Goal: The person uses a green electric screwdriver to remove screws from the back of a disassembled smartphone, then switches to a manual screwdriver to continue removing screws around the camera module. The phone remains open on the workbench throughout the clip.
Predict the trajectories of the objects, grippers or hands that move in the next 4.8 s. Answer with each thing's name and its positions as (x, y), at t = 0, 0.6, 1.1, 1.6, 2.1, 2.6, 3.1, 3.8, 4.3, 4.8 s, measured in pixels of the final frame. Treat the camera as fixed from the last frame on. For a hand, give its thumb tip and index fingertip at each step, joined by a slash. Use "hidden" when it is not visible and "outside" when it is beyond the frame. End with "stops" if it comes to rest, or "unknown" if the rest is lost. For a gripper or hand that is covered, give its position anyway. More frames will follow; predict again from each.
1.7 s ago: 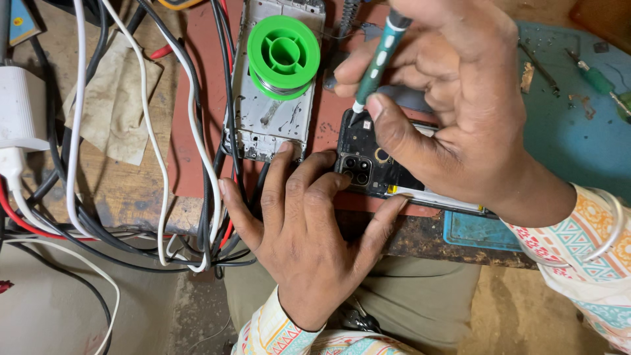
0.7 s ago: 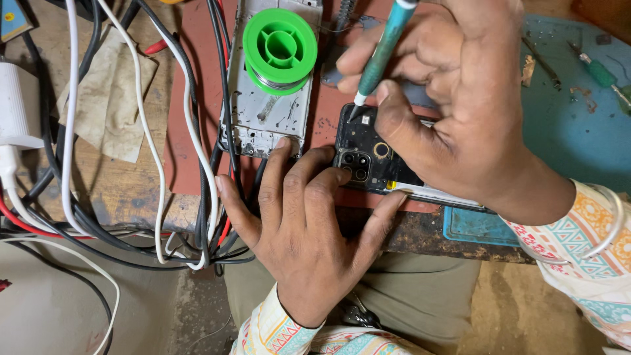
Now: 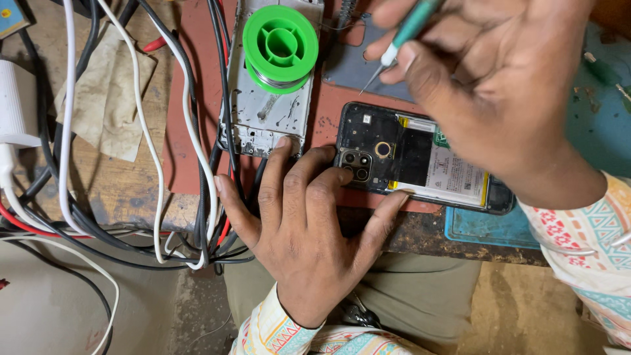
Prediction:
green precision screwdriver: (411, 27) (436, 8) (399, 61) (381, 94) (392, 67) (385, 63) (384, 71) (384, 69) (407, 60) (432, 30)
left hand: (397, 191)/(337, 172) (399, 192)/(339, 173) (397, 191)/(336, 171) (399, 192)/(336, 170) (397, 193)/(334, 174) (396, 196)/(355, 146) (424, 227)/(408, 208) (425, 242)/(389, 225) stops
right hand: (412, 52)/outside outside/(437, 3) (387, 93)/outside (369, 116)/(389, 26) (378, 107)/outside (370, 106)/(417, 6) (373, 116)/(424, 4) (370, 119)/outside (402, 89)/outside (433, 47)/outside

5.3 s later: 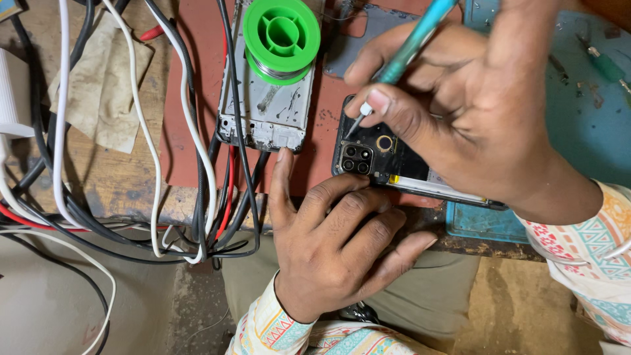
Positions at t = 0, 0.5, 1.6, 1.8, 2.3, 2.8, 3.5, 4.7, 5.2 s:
green precision screwdriver: (401, 60) (375, 89) (385, 83) (377, 86) (382, 62) (412, 33) outside (402, 80) (398, 76)
left hand: (428, 234)/(393, 217) (428, 232)/(391, 213) (355, 143)/(338, 109) (357, 143)/(325, 116) (373, 153)/(312, 120) (397, 159)/(313, 136) (424, 208)/(360, 225) (364, 138)/(347, 123) (374, 142)/(346, 116)
right hand: (390, 87)/outside (371, 130)/(401, 38) (380, 121)/outside (361, 124)/(412, 0) (371, 121)/outside (409, 54)/outside (437, 32)/outside (388, 117)/outside (392, 120)/(444, 7)

